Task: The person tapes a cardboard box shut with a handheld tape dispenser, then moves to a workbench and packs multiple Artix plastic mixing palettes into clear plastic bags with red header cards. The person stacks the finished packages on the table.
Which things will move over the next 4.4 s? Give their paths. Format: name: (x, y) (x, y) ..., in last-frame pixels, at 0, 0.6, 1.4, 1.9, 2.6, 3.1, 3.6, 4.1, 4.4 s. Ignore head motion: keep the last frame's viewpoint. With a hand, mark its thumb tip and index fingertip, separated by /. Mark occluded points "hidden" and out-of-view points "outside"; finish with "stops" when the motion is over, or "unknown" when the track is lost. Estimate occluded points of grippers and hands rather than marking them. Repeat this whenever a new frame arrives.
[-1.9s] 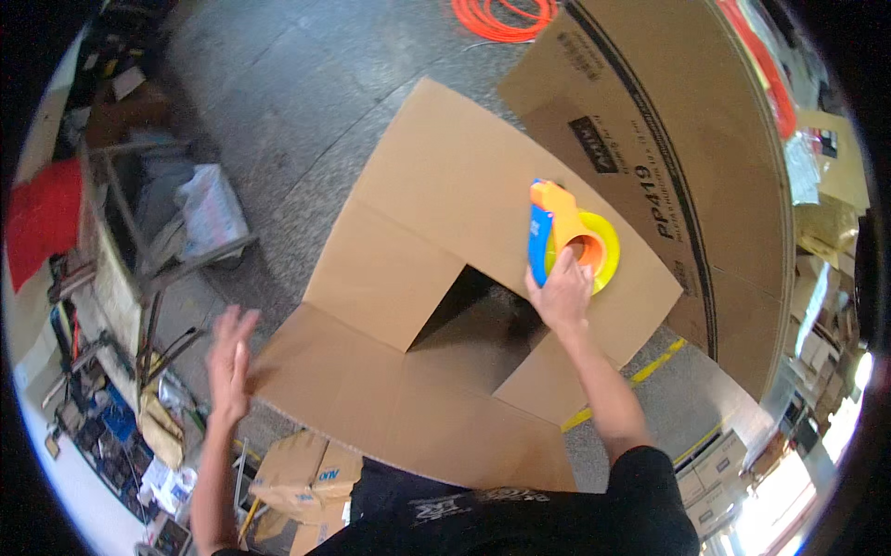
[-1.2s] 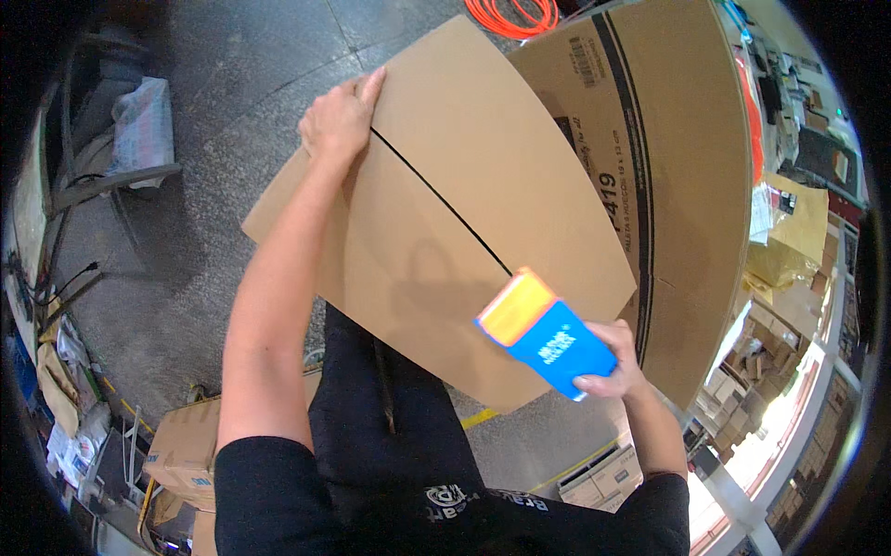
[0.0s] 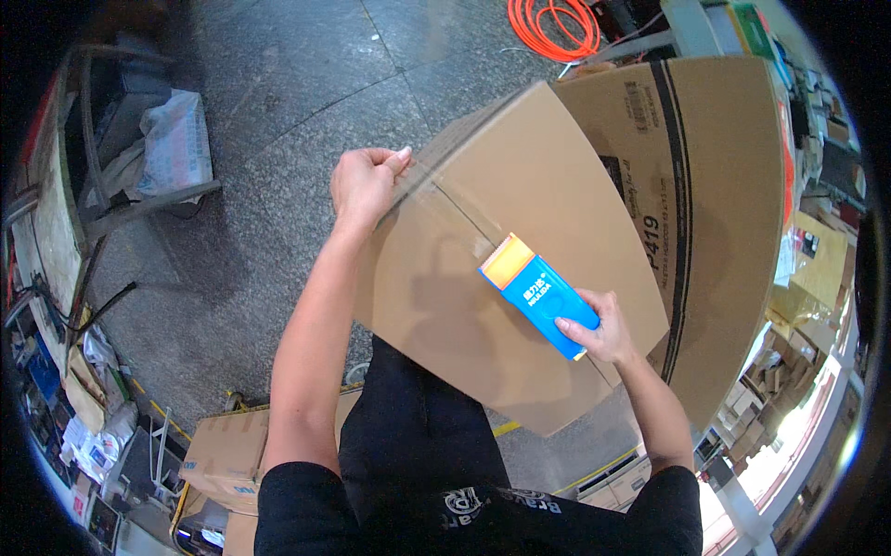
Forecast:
brown Artix cardboard box: (508, 257) (507, 264) (558, 317) (606, 343) (627, 356) (664, 410) (664, 410) (585, 334) (589, 362)
blue and orange tape dispenser: (539, 293) (524, 288) (605, 398) (617, 399) (580, 387) (570, 449) (583, 427) (616, 401) (604, 403)
left hand: (408, 151)/(405, 163) (446, 136)/(420, 161) (503, 189)/(470, 151) (585, 300)/(595, 269) (572, 389)/(579, 377) (616, 426)/(599, 418) (639, 334)/(633, 334) (642, 255)/(636, 238) (659, 289)/(646, 269)
right hand: (560, 327)/(560, 309) (541, 317)/(538, 296) (614, 421)/(617, 395) (623, 422)/(618, 405) (568, 395)/(567, 400) (560, 473)/(561, 471) (571, 455)/(575, 445) (611, 420)/(601, 417) (591, 432)/(584, 422)

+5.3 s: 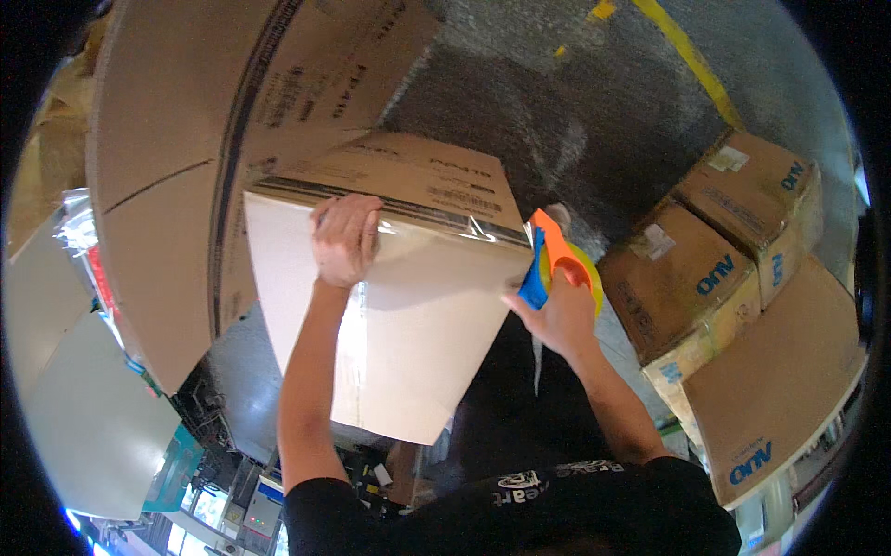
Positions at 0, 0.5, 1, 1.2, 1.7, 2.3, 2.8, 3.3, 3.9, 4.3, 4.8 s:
brown Artix cardboard box: (390, 278) (376, 269) (384, 270) (385, 271) (388, 286) (393, 318) (393, 318) (398, 319) (412, 324) (398, 321) (392, 319)
blue and orange tape dispenser: (557, 264) (547, 249) (543, 247) (536, 243) (538, 237) (434, 453) (351, 438) (350, 442) (511, 432) (480, 419) (431, 397)
left hand: (371, 212)/(373, 204) (261, 178)/(258, 189) (507, 262)/(475, 211) (499, 224)/(485, 190) (465, 207)/(438, 194) (383, 437)/(395, 432) (282, 368)/(285, 366) (305, 371)/(306, 364) (301, 366)/(303, 364) (315, 376)/(298, 370) (339, 392)/(312, 399)
right hand: (517, 301)/(561, 286) (500, 296)/(556, 263) (493, 290)/(548, 256) (485, 288)/(533, 257) (491, 282)/(539, 240) (448, 485)/(447, 463) (357, 457)/(364, 443) (356, 459)/(367, 443) (514, 445)/(523, 438) (479, 411)/(485, 411) (431, 399)/(455, 386)

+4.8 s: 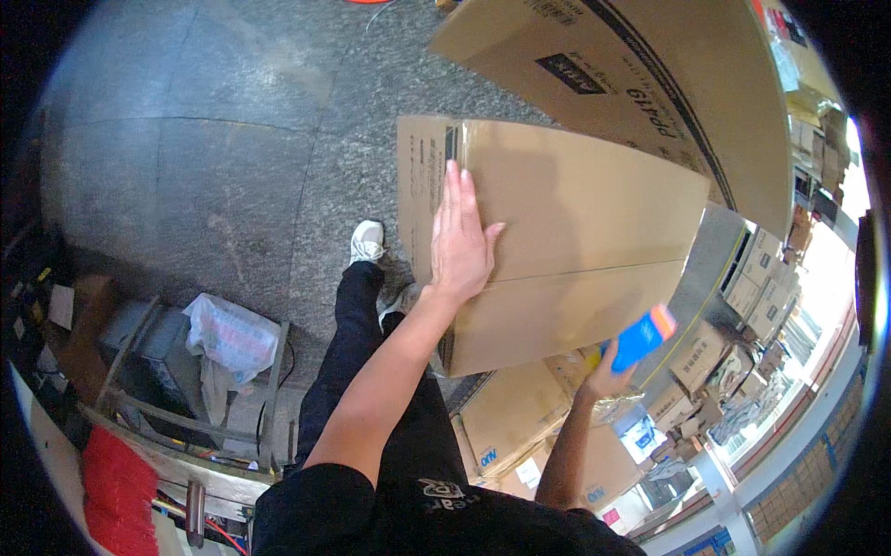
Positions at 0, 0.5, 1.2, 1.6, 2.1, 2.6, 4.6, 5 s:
brown Artix cardboard box: (550, 239) (541, 220) (542, 209) (533, 207) (537, 204) (550, 231) (713, 352) (753, 292)
blue and orange tape dispenser: (640, 341) (628, 239) (622, 230) (630, 225) (629, 230) (617, 233) (772, 419) (804, 361)
left hand: (493, 221)/(462, 168) (502, 187)/(460, 128) (497, 221)/(443, 198) (470, 377)/(423, 369) (485, 325)/(437, 303) (469, 195)/(433, 172) (709, 249)/(695, 252) (762, 204)/(746, 199)
right hand: (612, 340)/(624, 343) (594, 259)/(624, 255) (587, 247)/(620, 243) (592, 238)/(627, 237) (592, 244)/(624, 243) (580, 252)/(611, 251) (764, 409)/(767, 424) (798, 356)/(801, 370)

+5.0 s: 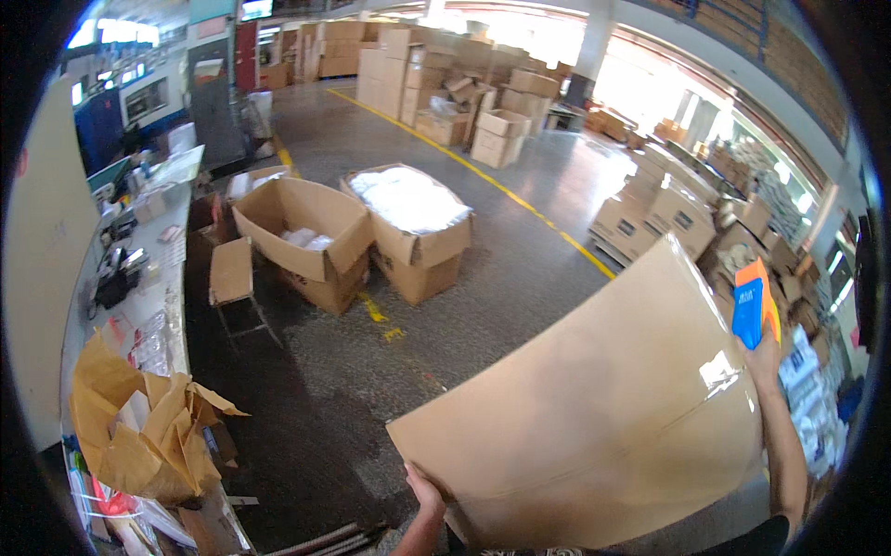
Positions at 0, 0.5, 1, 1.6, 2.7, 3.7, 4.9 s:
brown Artix cardboard box: (599, 424) (373, 163) (300, 284) (322, 298) (297, 337) (305, 404) (295, 410)
blue and orange tape dispenser: (753, 306) (560, 269) (412, 248) (386, 328) (456, 232) (320, 246) (219, 232)
left hand: (404, 462)/(413, 461) (234, 394)/(210, 405) (173, 352)/(190, 356) (351, 341)/(352, 363) (380, 337)/(382, 345) (303, 356)/(311, 373) (306, 368)/(309, 377)
right hand: (738, 336)/(767, 314) (573, 199)/(575, 198) (404, 250)/(403, 256) (397, 333)/(390, 347) (459, 242)/(445, 237) (329, 247)/(329, 252) (219, 237)/(227, 236)

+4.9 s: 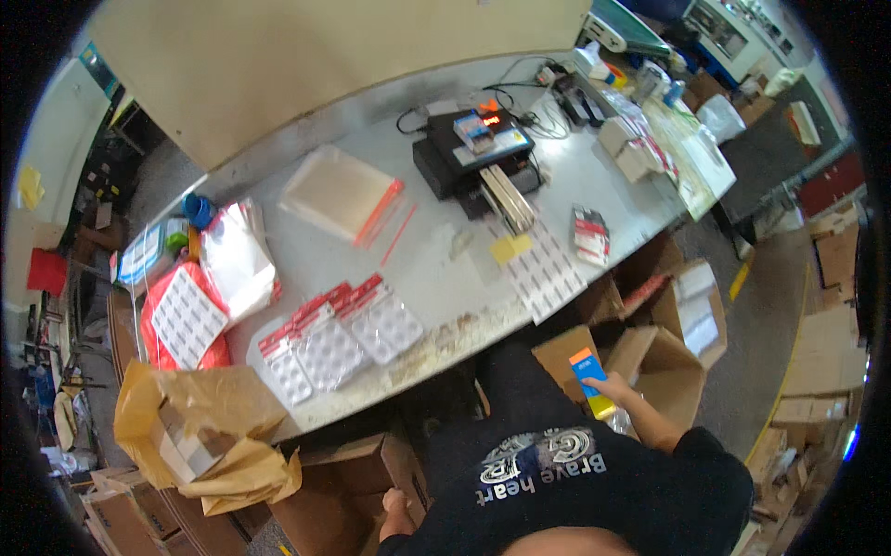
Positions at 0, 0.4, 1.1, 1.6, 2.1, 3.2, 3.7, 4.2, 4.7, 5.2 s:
brown Artix cardboard box: (351, 498) (372, 486) (423, 493) (416, 485) (418, 473) (409, 454) stops
blue and orange tape dispenser: (592, 381) (619, 260) (373, 141) stops
left hand: (407, 500)/(399, 498) (433, 473)/(421, 474) (482, 444)/(467, 443) (469, 434)/(455, 427) (462, 413)/(449, 404) (530, 318)/(522, 306) (508, 293)/(498, 287) (642, 347)/(655, 320) stops
right hand: (583, 383)/(591, 384) (631, 270)/(625, 271) (389, 160)/(385, 139) (430, 178)/(409, 169) (575, 285)/(568, 283) (595, 360)/(594, 345) (637, 402)/(639, 413) (602, 386)/(605, 393) (582, 388)/(605, 399) (585, 391)/(603, 397)

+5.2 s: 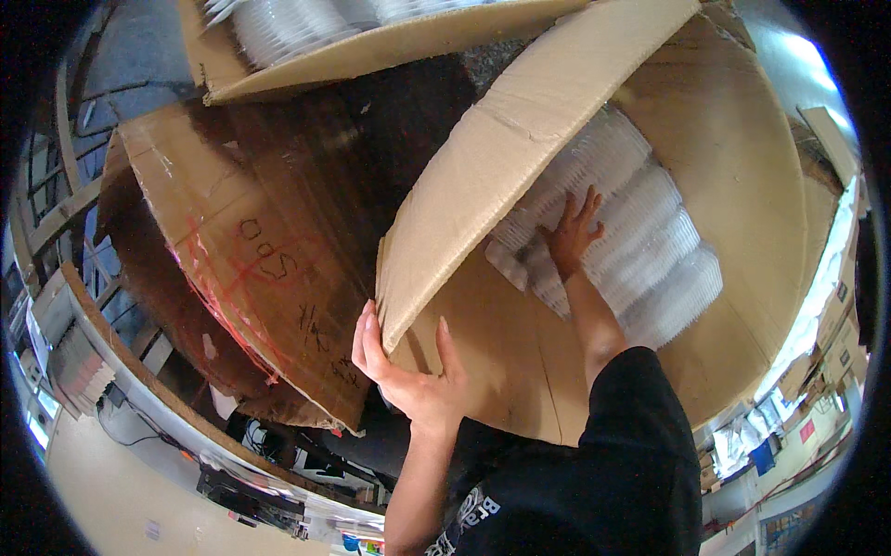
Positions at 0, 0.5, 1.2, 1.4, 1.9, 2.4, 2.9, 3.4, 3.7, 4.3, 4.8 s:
stack of bagged white palettes: (578, 174) (587, 164) (565, 192) (602, 258) (336, 553) (344, 519) (357, 541) (343, 545) (339, 533) (345, 522) (343, 529)
loose clear plastic bags: hidden hidden hidden hidden hidden hidden (314, 524) (293, 519) (194, 487) (185, 435) (184, 458)
left hand: (437, 323)/(365, 315) (435, 323)/(368, 315) (450, 307)/(383, 297) (483, 331)/(396, 291) (404, 553)/(337, 532) (385, 519)/(351, 484) (396, 531)/(356, 503) (386, 541)/(352, 514) (363, 536)/(350, 506) (353, 520)/(358, 495) (363, 535)/(361, 523)
right hand: (539, 229)/(569, 192) (539, 231)/(559, 188) (553, 244)/(576, 204) (603, 303)/(649, 234) outside/(318, 526) (338, 532)/(329, 515) (340, 523)/(323, 534) (317, 524)/(313, 530) (206, 484)/(181, 490) (201, 440)/(199, 441) (185, 471)/(180, 458)

